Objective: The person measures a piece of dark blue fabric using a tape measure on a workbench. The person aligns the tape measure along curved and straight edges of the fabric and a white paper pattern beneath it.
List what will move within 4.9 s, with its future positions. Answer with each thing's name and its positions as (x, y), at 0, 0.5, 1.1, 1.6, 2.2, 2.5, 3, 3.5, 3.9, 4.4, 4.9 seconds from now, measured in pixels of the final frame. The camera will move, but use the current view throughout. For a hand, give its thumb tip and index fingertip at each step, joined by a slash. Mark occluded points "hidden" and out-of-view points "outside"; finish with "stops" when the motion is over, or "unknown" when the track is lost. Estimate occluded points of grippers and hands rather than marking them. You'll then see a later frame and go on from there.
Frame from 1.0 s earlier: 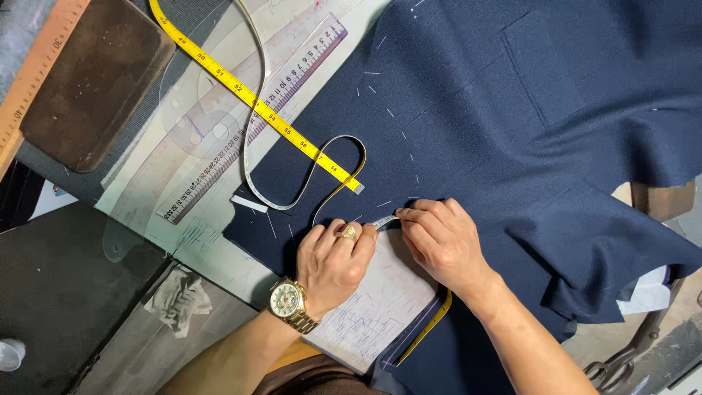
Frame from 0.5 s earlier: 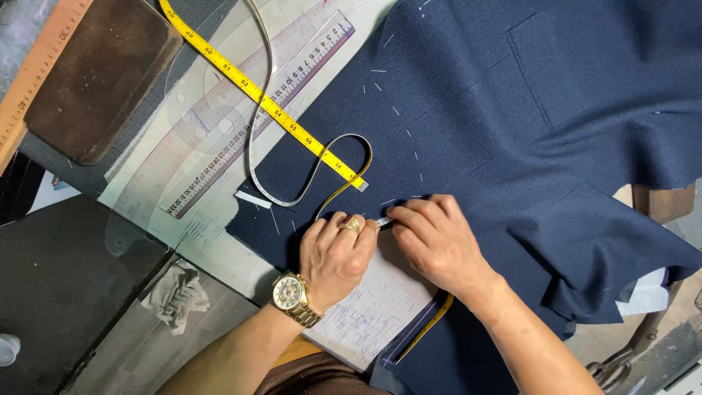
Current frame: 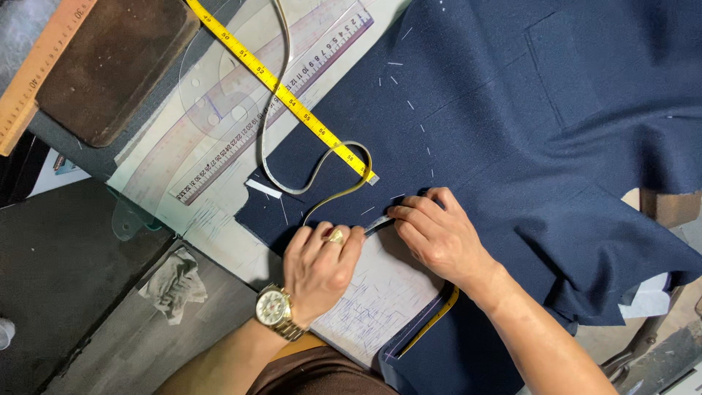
yellow and white tape measure: (327, 154) (317, 168) (317, 168) (317, 168) (316, 169) (316, 168) (316, 169) (312, 173) (305, 177) stops
left hand: (360, 233)/(357, 231) (357, 238)/(355, 237) (343, 240)/(351, 237) (343, 241)/(353, 238) (349, 236)/(350, 236) (348, 238)/(347, 240) (353, 235)/(350, 238) (351, 236)/(352, 237) (328, 261)/(333, 255) (325, 262)/(333, 259) (333, 252)/(332, 253)
right hand: (394, 226)/(397, 230) (388, 220)/(395, 228) (388, 218)/(394, 228) (386, 218)/(392, 227) (387, 217)/(392, 228) (387, 217)/(393, 227) (383, 225)/(388, 229) (360, 242)/(367, 240) (363, 239)/(365, 236) (362, 235)/(364, 237) (345, 256)/(352, 254)

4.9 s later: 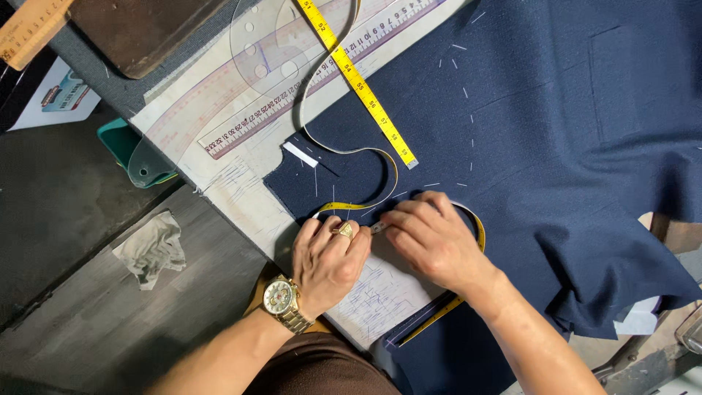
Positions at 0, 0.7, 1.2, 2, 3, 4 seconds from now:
yellow and white tape measure: (351, 151) (346, 165) (344, 166) (338, 168) (327, 56) (359, 26)
left hand: (366, 230)/(363, 232) (333, 254)/(337, 253) (328, 267)/(336, 261) (325, 270)/(331, 264) (336, 316)/(342, 309) outside
right hand: (385, 235)/(387, 235) (381, 230)/(377, 232) (372, 238)/(376, 238) (370, 232)/(376, 236) (448, 298)/(435, 300) outside

